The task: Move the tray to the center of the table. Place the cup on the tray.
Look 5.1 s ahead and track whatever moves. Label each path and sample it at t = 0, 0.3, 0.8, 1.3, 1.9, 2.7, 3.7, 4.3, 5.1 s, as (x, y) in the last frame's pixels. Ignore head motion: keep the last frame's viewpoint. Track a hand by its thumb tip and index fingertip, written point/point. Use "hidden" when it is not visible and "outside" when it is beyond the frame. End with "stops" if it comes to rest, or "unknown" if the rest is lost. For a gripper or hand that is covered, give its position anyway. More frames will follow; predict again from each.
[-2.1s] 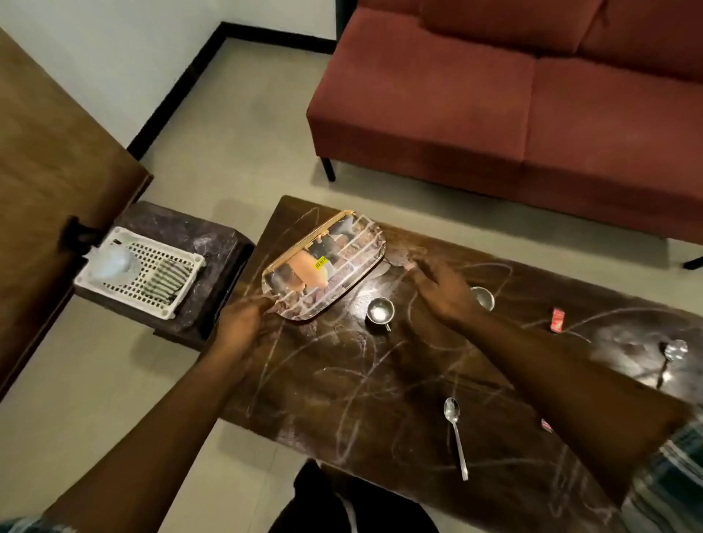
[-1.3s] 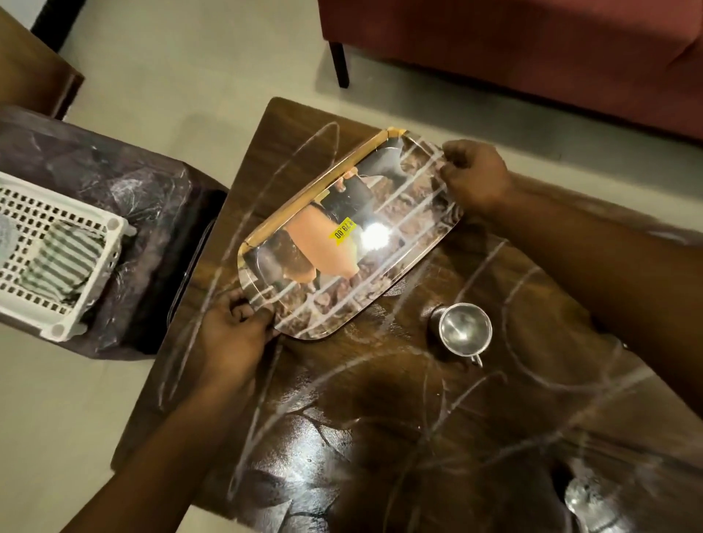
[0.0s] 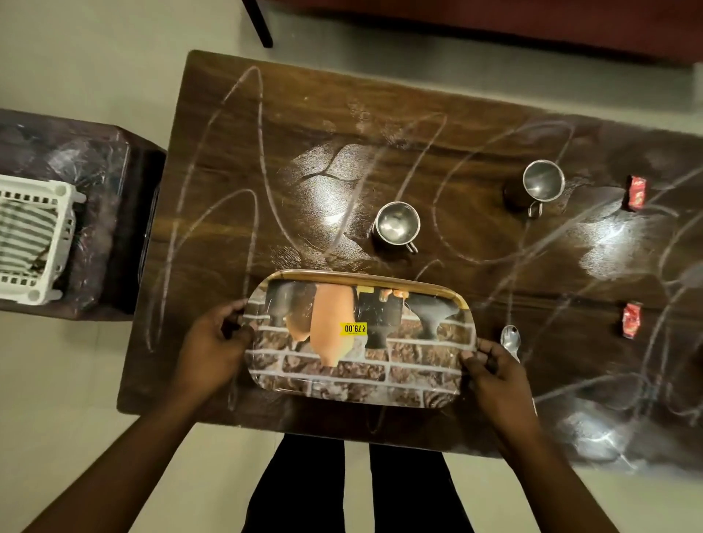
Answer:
small steel cup: (397, 224) (397, 224) (397, 224) (392, 228) (296, 299) stops
small steel cup: (542, 182) (542, 182) (542, 182) (542, 182) (542, 182) (542, 182) (538, 182) (449, 248) (359, 303)
left hand: (250, 326)/(247, 298) (253, 327)/(247, 300) (336, 251)/(330, 231) (373, 237)/(377, 219) (276, 293)/(283, 282) (278, 293)/(280, 281) (526, 186)/(522, 181) (428, 239)/(423, 230) (345, 311)/(347, 308)
right hand: (469, 357)/(460, 345) (467, 357)/(461, 342) (453, 261)/(452, 245) (411, 221)/(396, 220) (317, 301)/(314, 294) (315, 296)/(320, 293) (561, 178)/(542, 177) (475, 244)/(461, 233) (381, 292)/(371, 316)

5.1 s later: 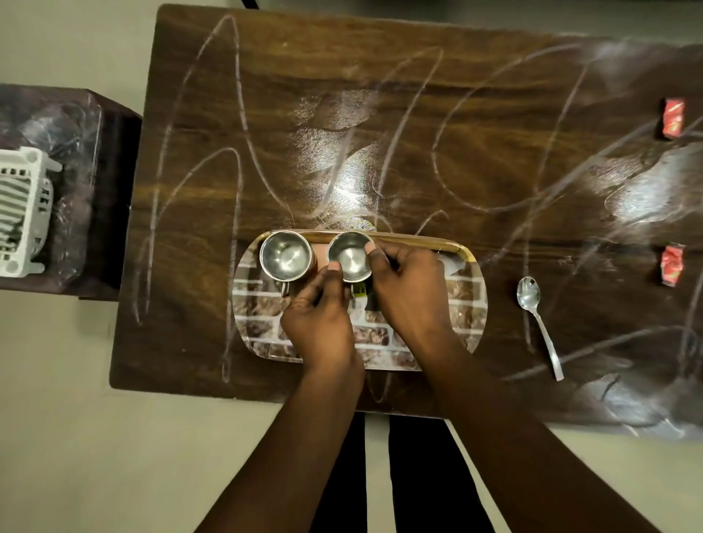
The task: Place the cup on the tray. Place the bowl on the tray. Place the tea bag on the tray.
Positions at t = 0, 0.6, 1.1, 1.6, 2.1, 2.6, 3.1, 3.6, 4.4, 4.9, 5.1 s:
white bowl: hidden hidden outside outside outside outside (389, 321) (320, 326) (308, 329) stops
left hand: (337, 268)/(340, 266) (334, 277)/(336, 281) (534, 291)/(536, 276) outside outside (690, 268)/(686, 241) (338, 326)/(342, 300) (280, 326)/(281, 308) (360, 302)/(364, 286) (652, 281)/(650, 261) (664, 276)/(659, 257)
right hand: (374, 243)/(365, 270) (376, 243)/(386, 235) (639, 276)/(636, 267) outside outside outside (422, 321)/(418, 311) (355, 326)/(352, 315) (466, 305)/(464, 298) outside (695, 271)/(697, 257)

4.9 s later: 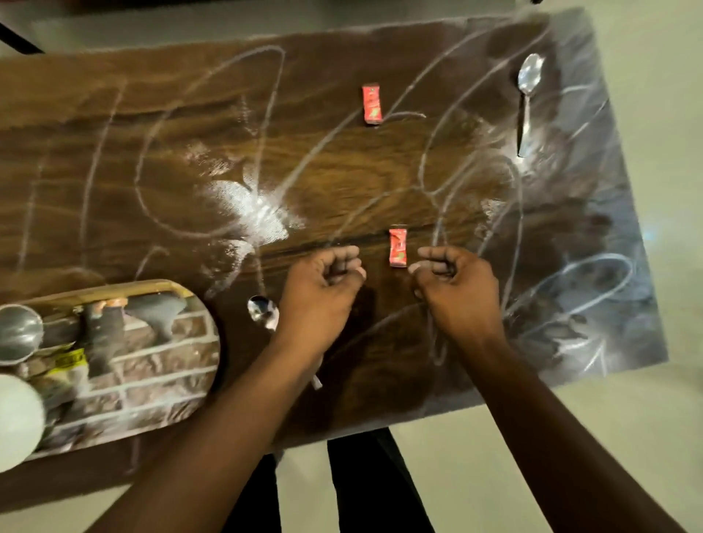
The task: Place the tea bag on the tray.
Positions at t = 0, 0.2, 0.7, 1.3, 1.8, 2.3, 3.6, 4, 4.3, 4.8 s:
small red tea bag packet: (398, 246) (398, 246) (317, 260) (125, 327) (132, 319) stops
small red tea bag packet: (372, 103) (372, 103) (372, 103) (372, 103) (372, 103) (372, 103) (348, 118) (198, 268) (146, 316) (156, 314)
left hand: (359, 271)/(359, 251) (389, 259)/(388, 240) (315, 275)/(298, 248) (122, 352)/(135, 352) (130, 339)/(146, 342) (138, 329)/(143, 339) (340, 149)/(336, 148) (190, 299)/(197, 295) (148, 342)/(157, 339) (158, 333)/(163, 338)
right hand: (415, 264)/(418, 252) (413, 247)/(419, 231) (319, 247)/(321, 249) (130, 312)/(120, 317) (129, 302)/(127, 311) (135, 277)/(144, 287) (350, 117)/(347, 102) (197, 265)/(197, 249) (150, 307)/(143, 290) (159, 308)/(161, 299)

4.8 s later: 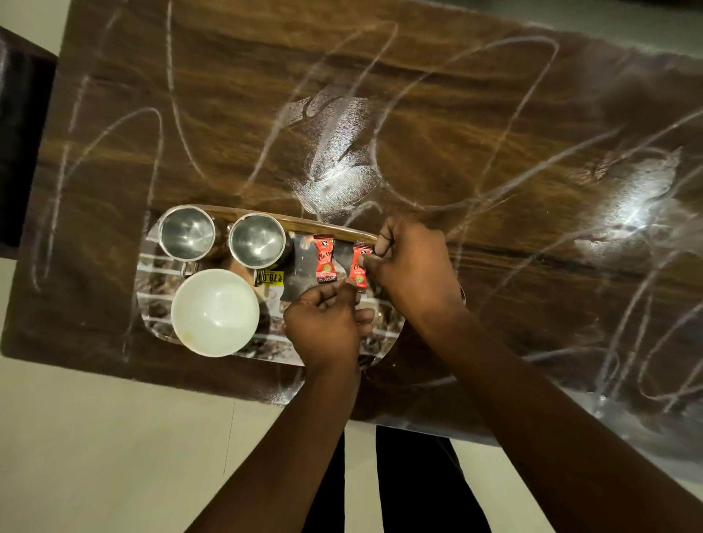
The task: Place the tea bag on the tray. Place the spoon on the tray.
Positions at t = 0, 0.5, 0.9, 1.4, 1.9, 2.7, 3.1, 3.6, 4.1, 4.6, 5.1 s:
steel spoon: (460, 316) (460, 316) (460, 316) (460, 302) (348, 311) (342, 309) hidden hidden hidden hidden (345, 303)
steel spoon: outside outside outside outside outside outside outside outside outside (692, 167) (394, 313)
left hand: (348, 284)/(348, 289) (349, 300)/(344, 300) (429, 340)/(432, 336) (449, 325)/(451, 297) (327, 306)/(321, 305) (323, 305)/(320, 300) (459, 261)/(445, 259) (696, 215)/(679, 203) outside/(695, 205) (658, 184)/(654, 169) (363, 310)/(356, 307)
right hand: (367, 262)/(383, 256) (413, 257)/(435, 257) (457, 297)/(447, 281) (490, 267)/(492, 266) (390, 318)/(389, 320) (391, 308)/(396, 316) (590, 227)/(586, 251) outside outside outside (434, 318)/(437, 325)

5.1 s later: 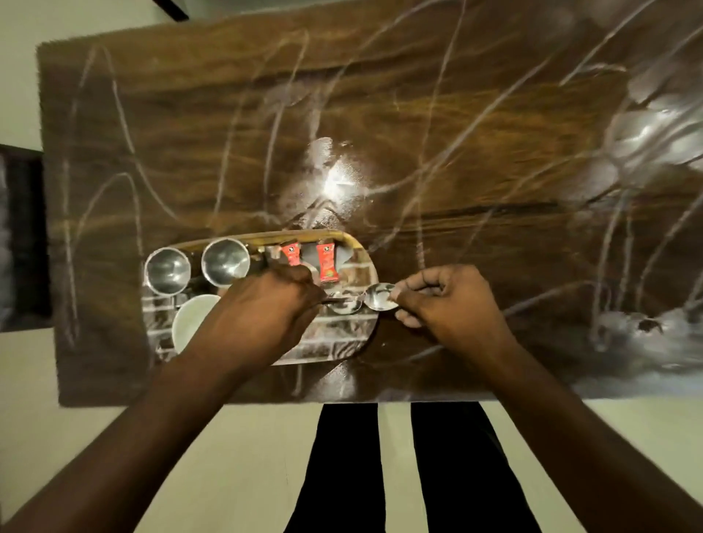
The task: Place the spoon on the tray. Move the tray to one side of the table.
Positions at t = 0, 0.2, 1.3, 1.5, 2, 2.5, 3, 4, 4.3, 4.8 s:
brick-patterned serving tray: (260, 299) (260, 299) (260, 299) (260, 299) (281, 294) (256, 289) (122, 271) (80, 222) (102, 225) (112, 228)
steel spoon: (357, 298) (349, 319) (337, 331) (118, 172) stops
left hand: (322, 302)/(321, 300) (294, 338)/(293, 340) (286, 335)/(282, 332) (157, 311)/(169, 305) (146, 314)/(150, 298) (98, 334)/(98, 317) outside (65, 356)/(66, 357) (101, 343)/(91, 345) (121, 340)/(110, 341)
right hand: (399, 293)/(399, 299) (383, 314)/(382, 320) (358, 322)/(373, 324) (375, 290)/(388, 291) (372, 287)/(364, 280) (362, 267)/(354, 259) (192, 128)/(169, 119) outside (36, 103)/(41, 108) (64, 114)/(73, 119)

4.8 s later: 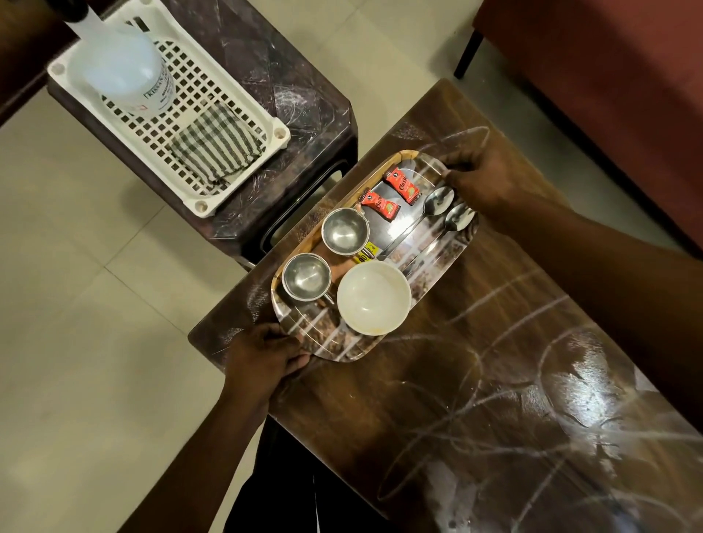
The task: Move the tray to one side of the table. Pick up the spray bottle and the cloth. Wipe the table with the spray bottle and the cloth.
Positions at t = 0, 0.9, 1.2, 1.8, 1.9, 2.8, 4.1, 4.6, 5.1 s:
spray bottle with black trigger: (119, 62) (119, 62) (119, 62) (119, 62) (119, 62) (142, 63) hidden hidden hidden
left hand: (301, 343)/(295, 338) (255, 315)/(259, 313) (138, 321)/(156, 298) outside outside (104, 31)/outside unknown
right hand: (447, 174)/(439, 171) (427, 177)/(424, 157) (394, 215)/(385, 167) outside outside (211, 146)/(234, 114) unknown

